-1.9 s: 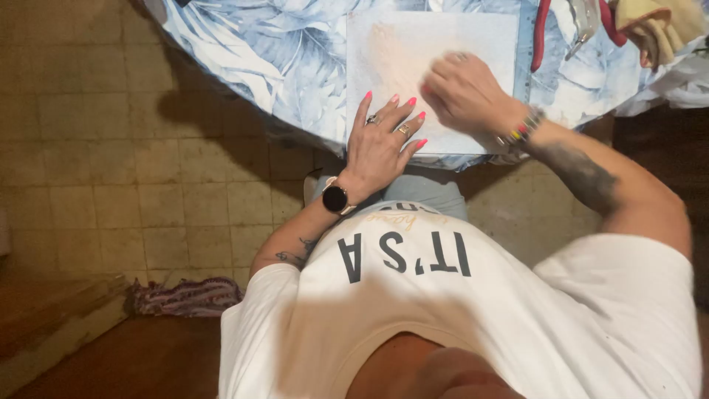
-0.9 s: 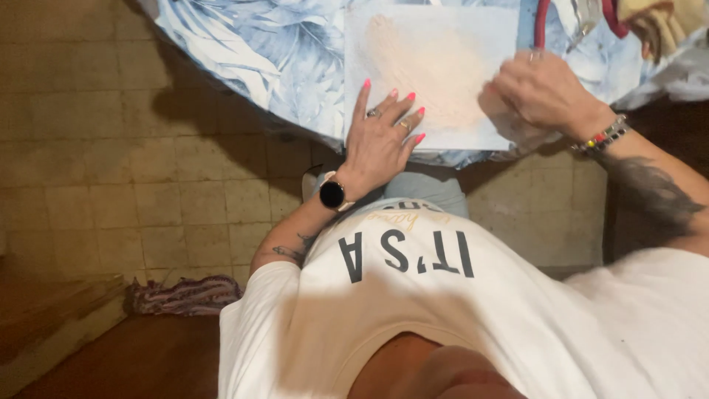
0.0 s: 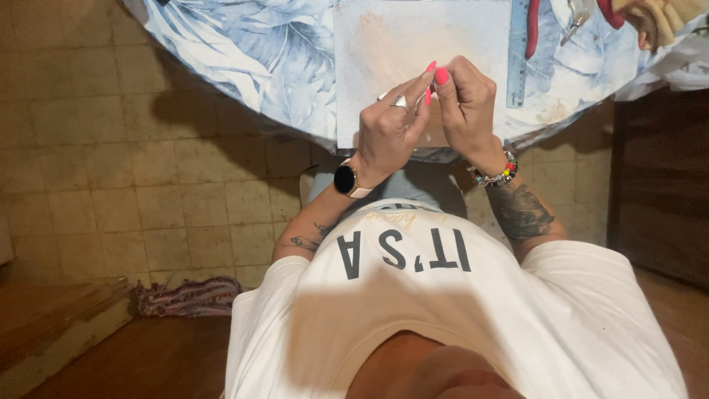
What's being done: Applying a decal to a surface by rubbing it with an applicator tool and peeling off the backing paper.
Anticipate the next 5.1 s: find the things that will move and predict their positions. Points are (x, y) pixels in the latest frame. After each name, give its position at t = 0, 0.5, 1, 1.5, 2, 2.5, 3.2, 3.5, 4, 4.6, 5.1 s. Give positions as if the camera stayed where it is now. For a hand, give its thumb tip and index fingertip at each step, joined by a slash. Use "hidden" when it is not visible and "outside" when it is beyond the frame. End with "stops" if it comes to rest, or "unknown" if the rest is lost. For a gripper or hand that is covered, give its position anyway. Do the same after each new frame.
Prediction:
left hand: (425, 99)/(432, 73) (422, 93)/(421, 78) (423, 99)/(423, 83) (423, 98)/(424, 83) (419, 96)/(419, 80) (414, 125)/(412, 98) (416, 131)/(410, 100) (413, 132)/(409, 100) (422, 121)/(417, 90) (430, 93)/(432, 81) (423, 90)/(426, 78)
right hand: (440, 71)/(439, 93) (441, 74)/(435, 100) (437, 77)/(436, 102) (433, 77)/(426, 99) (428, 78)/(431, 102) (388, 23)/(409, 27) (419, 89)/(436, 90) (361, 21)/(379, 25) (479, 79)/(488, 70) (438, 81)/(430, 101) (432, 77)/(428, 102)

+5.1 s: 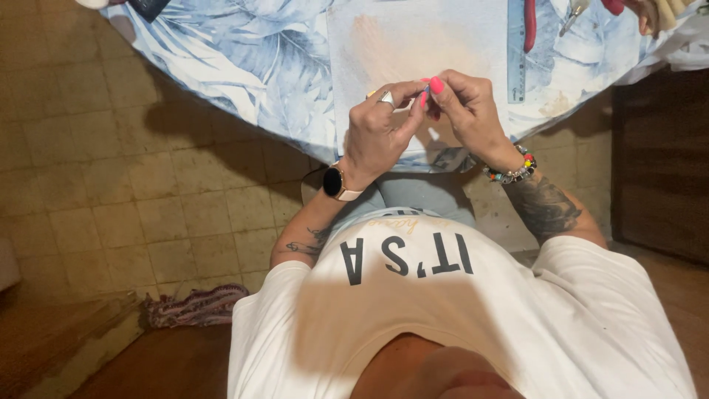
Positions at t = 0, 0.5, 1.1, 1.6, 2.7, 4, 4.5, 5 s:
small blue decal piece: (427, 89) (426, 84) (427, 93) hidden (413, 52) hidden hidden hidden
left hand: (422, 97)/(425, 85) (423, 93)/(426, 78) (421, 106)/(414, 76) (410, 136)/(401, 103) (410, 72)/(409, 50) (410, 120)/(401, 91) (415, 125)/(402, 91) (416, 108)/(403, 81)
right hand: (431, 82)/(427, 107) (436, 77)/(431, 109) (429, 81)/(431, 104) (395, 69)/(404, 73) (417, 47)/(412, 70) (403, 61)/(413, 68) (368, 21)/(391, 32) (442, 69)/(458, 72)

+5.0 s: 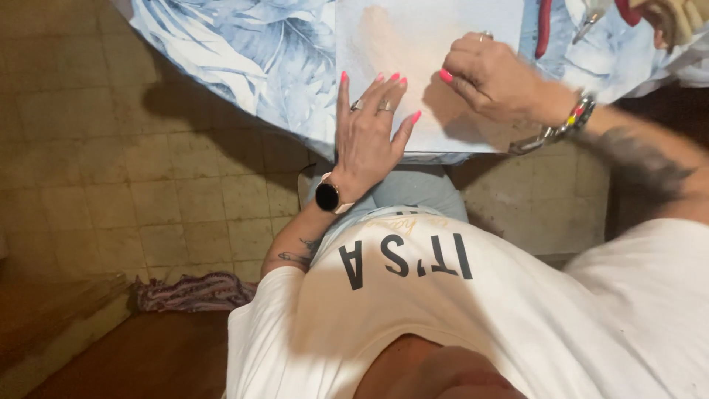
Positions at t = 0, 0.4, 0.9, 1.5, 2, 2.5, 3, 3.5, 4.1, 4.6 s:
small blue decal piece: hidden (422, 93) (415, 97) hidden hidden (412, 91) (414, 91) (410, 93) (407, 94) (403, 98)
left hand: (416, 113)/(405, 84) (415, 112)/(420, 85) (411, 110)/(414, 88) (405, 125)/(399, 100) (408, 130)/(400, 101) (408, 107)/(410, 80) (413, 103)/(414, 84) (407, 101)/(409, 82) (402, 105)/(408, 93) (397, 106)/(404, 90)
right hand: (445, 75)/(462, 79) (428, 86)/(426, 107) (421, 92)/(410, 109) (388, 44)/(413, 49) (443, 102)/(463, 99) (419, 85)/(400, 94) (418, 84)/(411, 107) (418, 88)/(412, 118) (411, 94)/(405, 116) (408, 97)/(411, 91)

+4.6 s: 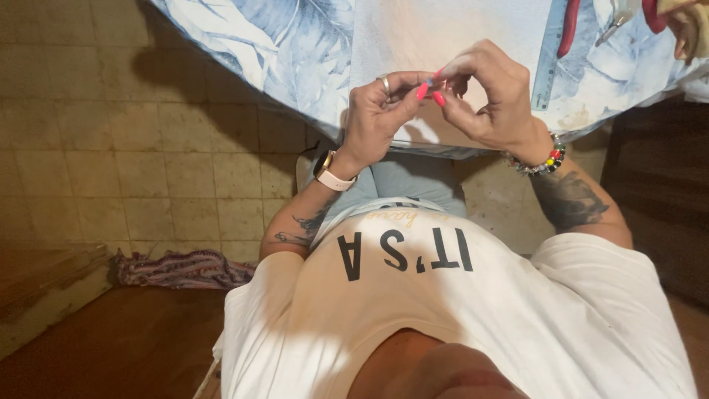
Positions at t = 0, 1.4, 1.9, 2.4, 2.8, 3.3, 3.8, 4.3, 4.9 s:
left hand: (424, 92)/(433, 76) (414, 85)/(418, 68) (419, 82)/(425, 90) (424, 82)/(421, 93) (422, 84)/(415, 86) (423, 82)/(414, 87) (411, 112)/(413, 87) (424, 123)/(414, 89) (425, 127)/(415, 91)
right hand: (437, 84)/(441, 78) (432, 81)/(435, 78) (428, 83)/(434, 79) (436, 83)/(437, 93) (433, 84)/(429, 96) (435, 81)/(433, 99) (421, 51)/(431, 41) (448, 89)/(462, 97) (416, 52)/(428, 62)

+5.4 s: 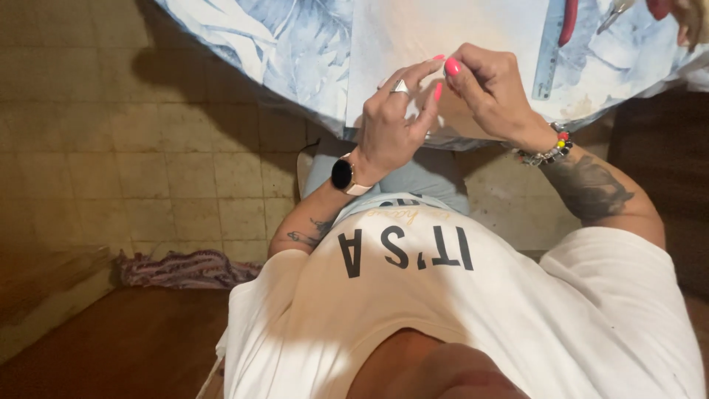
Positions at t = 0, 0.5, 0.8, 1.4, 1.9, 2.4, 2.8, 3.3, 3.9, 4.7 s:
small blue decal piece: (445, 70) (441, 72) (441, 70) (435, 72) (429, 67) (435, 66) (430, 70) (425, 76) (429, 73) hidden
left hand: (435, 88)/(435, 74) (433, 85)/(436, 62) (427, 84)/(437, 62) (427, 86)/(431, 66) (421, 100)/(430, 69) (423, 105)/(432, 63) (420, 106)/(424, 66) (421, 86)/(420, 74) (425, 82)/(426, 67) (417, 113)/(416, 90)
right hand: (450, 63)/(453, 89) (445, 61)/(442, 85) (449, 61)/(444, 89) (440, 68)/(439, 87) (440, 64)/(433, 55) (438, 66)/(444, 70) (434, 72)/(438, 85) (429, 76)/(438, 85) (437, 70)/(426, 87) (426, 37)/(436, 43)

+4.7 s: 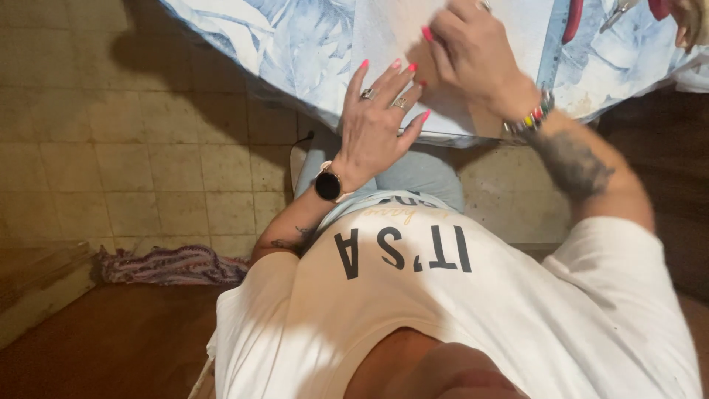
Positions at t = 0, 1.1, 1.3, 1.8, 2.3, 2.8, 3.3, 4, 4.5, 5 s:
left hand: (422, 112)/(421, 88) (428, 118)/(425, 84) (428, 119)/(425, 86) outside outside outside outside outside outside outside
right hand: (433, 32)/(443, 40) (399, 9)/(417, 10) (447, 82)/(464, 79) outside outside outside outside outside outside outside

